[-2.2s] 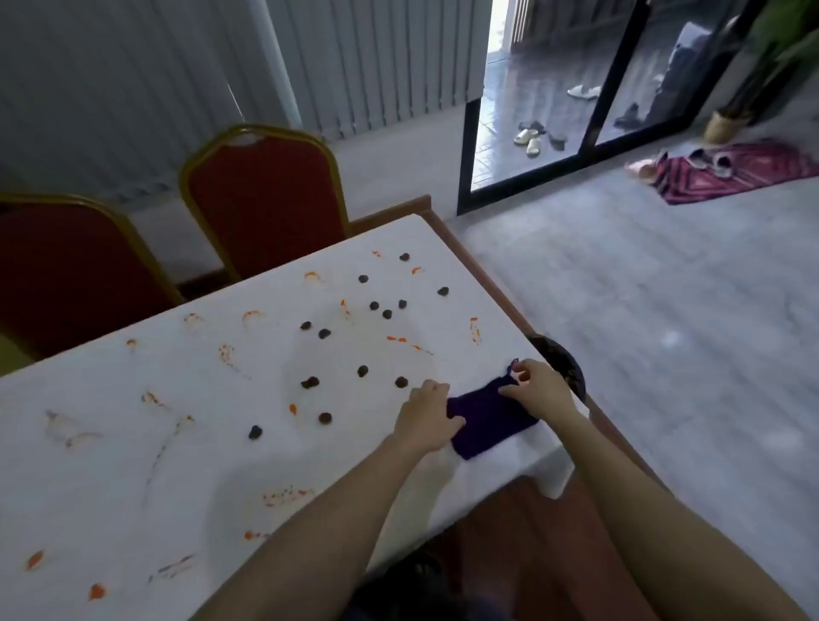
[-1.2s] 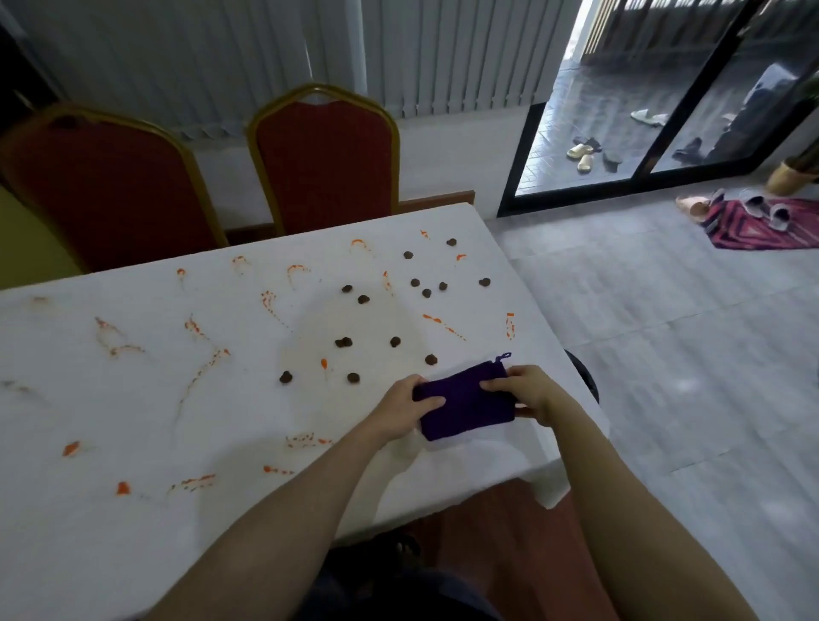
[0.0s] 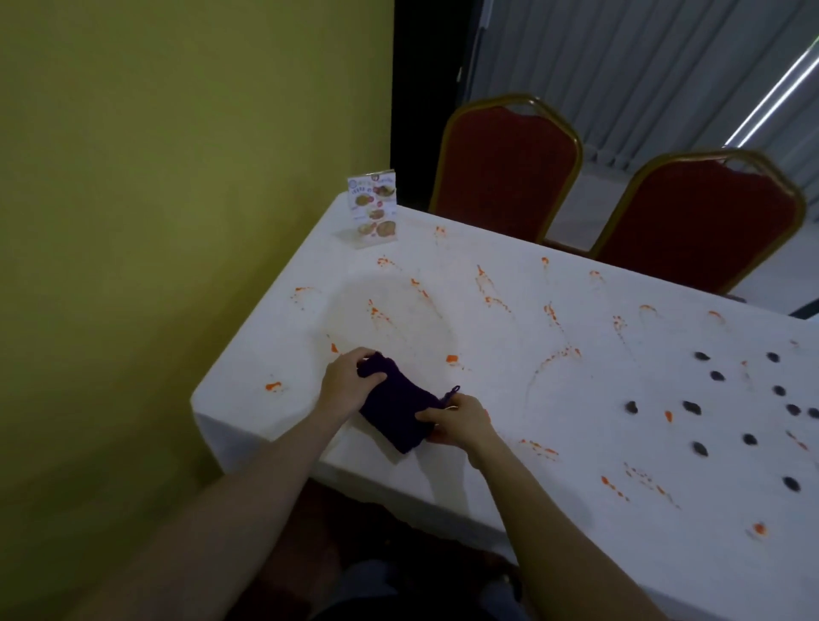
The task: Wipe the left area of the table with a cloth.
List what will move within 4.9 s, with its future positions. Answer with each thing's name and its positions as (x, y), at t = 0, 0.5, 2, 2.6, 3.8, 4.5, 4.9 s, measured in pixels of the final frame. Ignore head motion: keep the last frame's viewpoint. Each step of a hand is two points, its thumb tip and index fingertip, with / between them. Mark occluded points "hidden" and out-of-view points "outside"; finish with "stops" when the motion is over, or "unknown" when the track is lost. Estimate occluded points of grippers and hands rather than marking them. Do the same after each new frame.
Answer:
purple cloth: (399, 403) (376, 396) (315, 396) (336, 396) (364, 334) (351, 305) (300, 273)
left hand: (385, 375)/(379, 357) (311, 350)/(313, 337) (229, 404)/(220, 376) (235, 397)/(230, 369) (277, 354)/(263, 327) stops
right hand: (417, 416)/(430, 409) (381, 396)/(395, 361) (321, 426)/(306, 399) (338, 429)/(330, 399) (364, 358)/(359, 329) (353, 328)/(346, 302) (304, 297)/(296, 274)

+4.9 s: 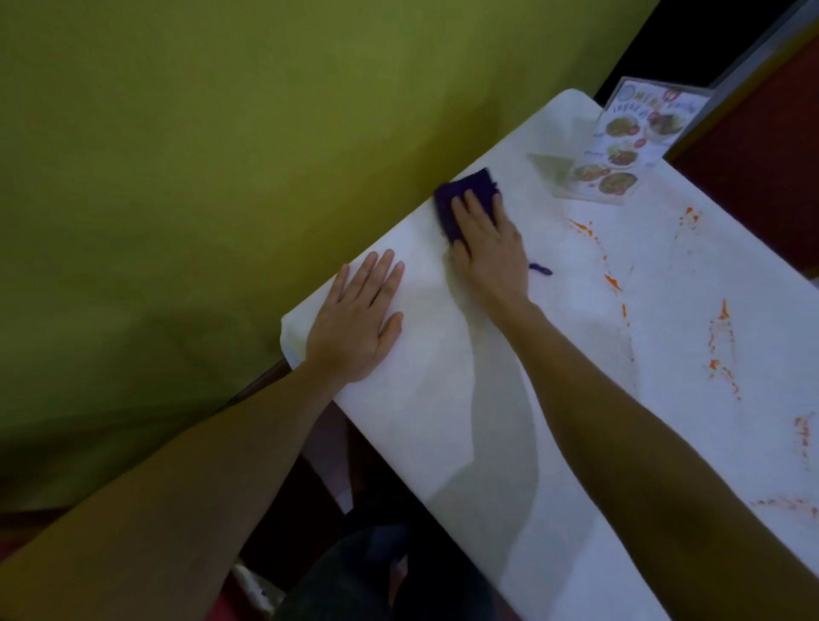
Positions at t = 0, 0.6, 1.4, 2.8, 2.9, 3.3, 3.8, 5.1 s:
purple cloth: (468, 206) (474, 216) (469, 305) (621, 294) (647, 276) (561, 255) (585, 233) (697, 267)
left hand: (396, 311)/(394, 263) (396, 310)/(394, 263) (397, 312)/(394, 267) (492, 283)/(489, 240) (492, 282)/(490, 238) (493, 282)/(490, 238) (493, 282)/(490, 239) (562, 273)/(553, 230)
right hand: (459, 243)/(461, 204) (460, 252)/(465, 212) (456, 344)/(461, 301) (605, 324)/(615, 280) (625, 300)/(643, 260) (548, 291)/(552, 250) (565, 261)/(575, 220) (682, 301)/(689, 259)

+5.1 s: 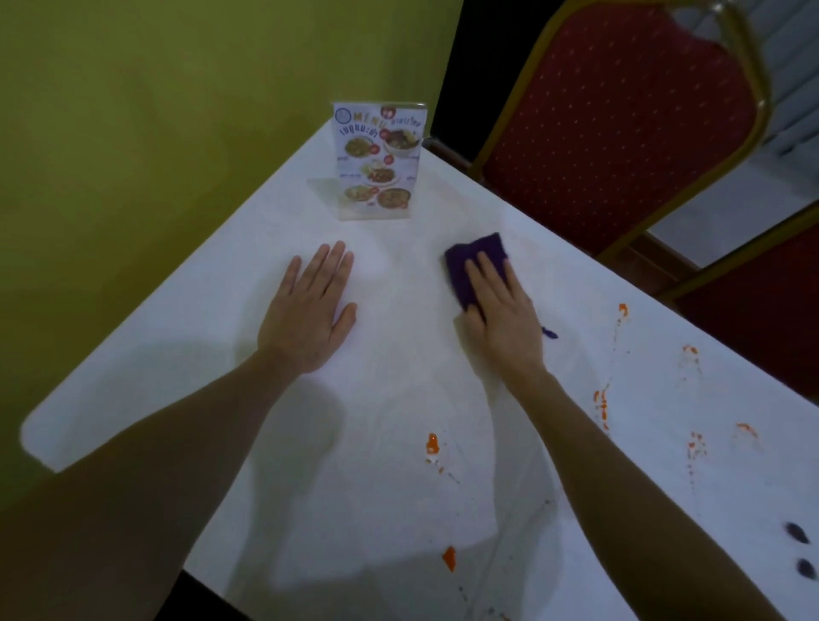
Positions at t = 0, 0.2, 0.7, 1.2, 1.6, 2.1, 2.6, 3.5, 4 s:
purple cloth: (479, 270) (524, 229) (499, 304) (436, 298) (487, 315) (467, 461) (370, 426) (392, 560) (394, 523)
left hand: (351, 301)/(342, 256) (349, 301)/(342, 255) (350, 303)/(343, 258) (346, 304)/(341, 255) (284, 381)/(281, 326) (282, 383)/(281, 327) (282, 384)/(281, 328) (276, 456)/(286, 393) (279, 458)/(287, 393)
right hand: (471, 306)/(473, 263) (506, 249)/(519, 213) (484, 335)/(494, 291) (414, 331)/(427, 287) (458, 338)/(482, 298) (437, 495)/(462, 442) (338, 467)/(364, 414) outside/(388, 556) (358, 571)/(390, 511)

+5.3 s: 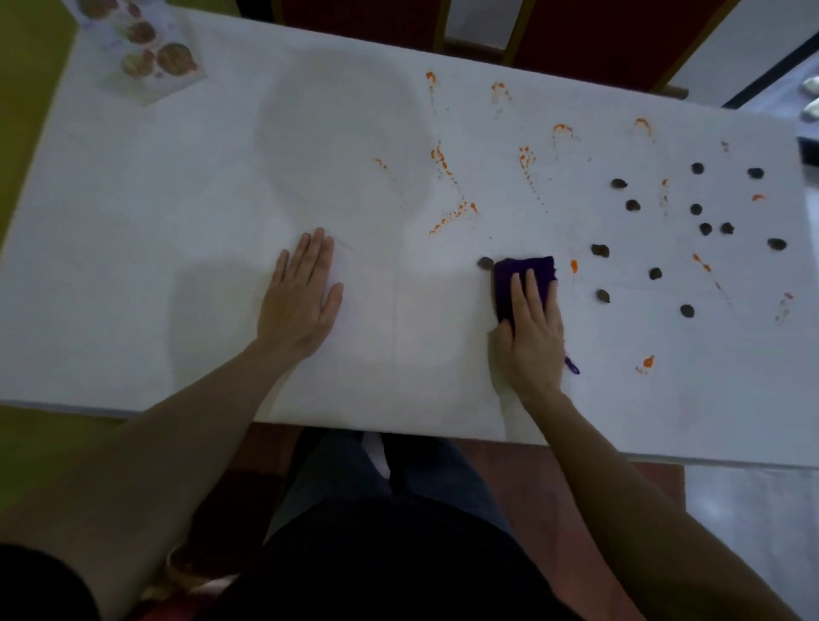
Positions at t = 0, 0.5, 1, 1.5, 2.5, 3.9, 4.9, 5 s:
purple cloth: (525, 289) (502, 276) (410, 208) (434, 133) (380, 130) (395, 120) (500, 192) (472, 174)
dark brown food scrap: (485, 262) (427, 250) (420, 290) (426, 308) stops
left hand: (335, 283)/(323, 239) (310, 212)/(294, 171) (310, 212)/(294, 171) (309, 213)/(295, 173) (312, 155)/(296, 116) (313, 157)/(295, 113) (359, 224)/(356, 184) (348, 224)/(343, 185)
right hand: (507, 322)/(519, 279) (489, 311)/(497, 267) (413, 251)/(405, 210) (421, 166)/(428, 130) (379, 170)/(377, 130) (385, 154)/(390, 114) (479, 218)/(494, 181) (449, 200)/(466, 162)

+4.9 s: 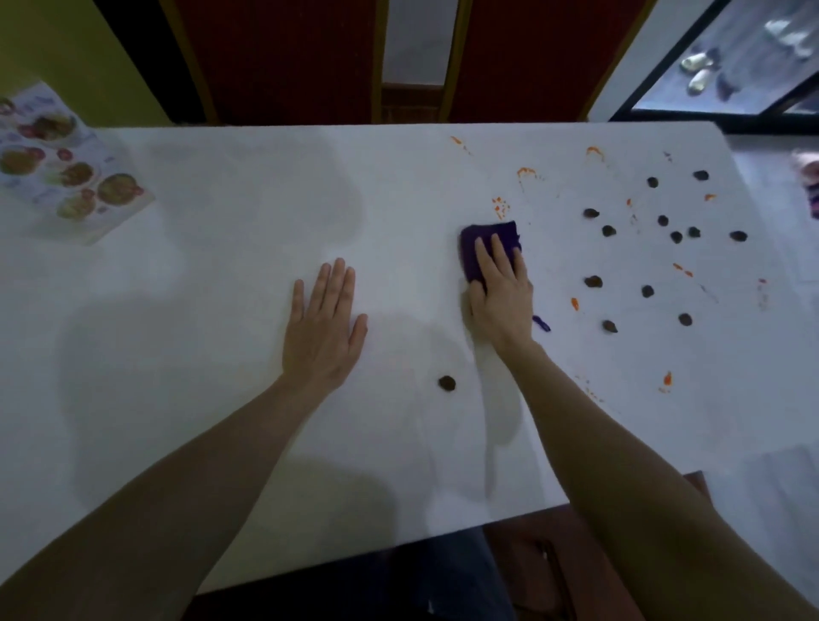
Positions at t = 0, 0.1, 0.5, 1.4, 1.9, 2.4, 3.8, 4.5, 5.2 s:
purple cloth: (491, 252) (459, 240) (374, 341) (646, 338) (612, 333) (590, 316) (583, 451) (659, 339) (635, 361)
dark brown food scrap: (447, 383) (447, 383) (447, 383) (447, 383) (447, 383) (447, 383) (645, 459) (705, 331) (705, 331)
dark brown food scrap: (609, 327) (609, 327) (609, 327) (609, 313) (582, 266) stops
double-lobed dark brown food scrap: (592, 282) (592, 282) (592, 282) (592, 282) (592, 282) (581, 274) (579, 266) stops
left hand: (359, 316)/(345, 274) (347, 319)/(332, 278) (296, 359)/(272, 313) (508, 352)/(485, 309) (510, 351)/(486, 307) (511, 351)/(487, 308) (491, 370)/(474, 324) (525, 349)/(502, 306) (513, 341)/(491, 300)
right hand: (477, 281)/(482, 241) (443, 270)/(449, 228) (366, 388)/(363, 337) (648, 374)/(637, 333) (616, 374)/(606, 331) (586, 354)/(580, 309) (598, 507)/(580, 454) (667, 381)/(647, 337) (642, 404)/(629, 361)

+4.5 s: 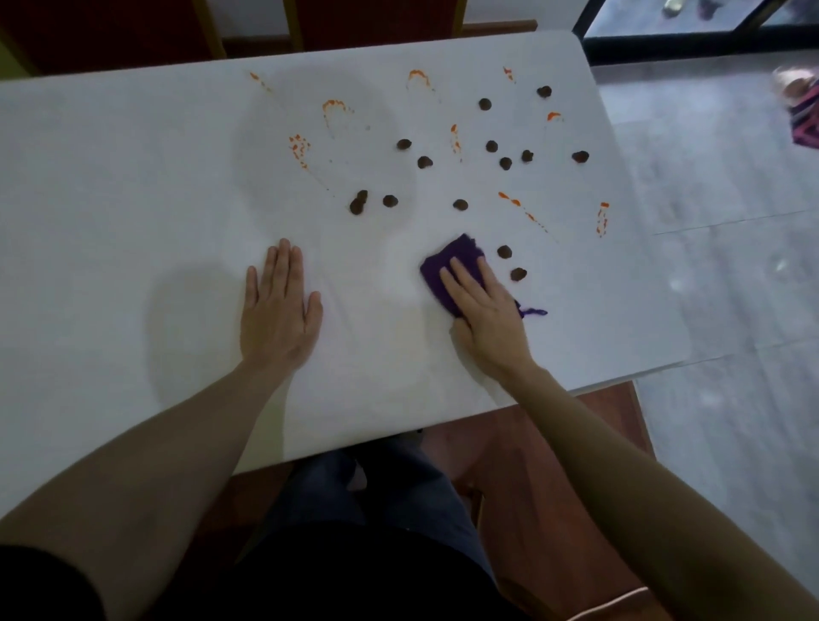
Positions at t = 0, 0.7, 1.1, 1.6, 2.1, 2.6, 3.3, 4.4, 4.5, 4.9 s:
purple cloth: (456, 273) (428, 298) (412, 243) (417, 215) (411, 62) (392, 89) (351, 80) (368, 149) (357, 111) (336, 188)
dark brown food scrap: (403, 143) (403, 143) (403, 143) (403, 143) (403, 143) (433, 150) (437, 107) (430, 98) stops
left hand: (310, 294)/(289, 251) (296, 287)/(274, 245) (230, 229)/(209, 192) (244, 188)/(220, 154) (249, 172)/(220, 139) (249, 171)/(220, 139) (244, 168)/(212, 137) stops
right hand: (463, 317)/(447, 273) (434, 343)/(422, 299) (407, 279)/(401, 234) (431, 232)/(413, 189) (416, 77)/(410, 43) (403, 112)/(384, 93) (361, 96)/(343, 81) (387, 163)/(362, 153) (373, 127)/(351, 111) (360, 208)/(331, 195)

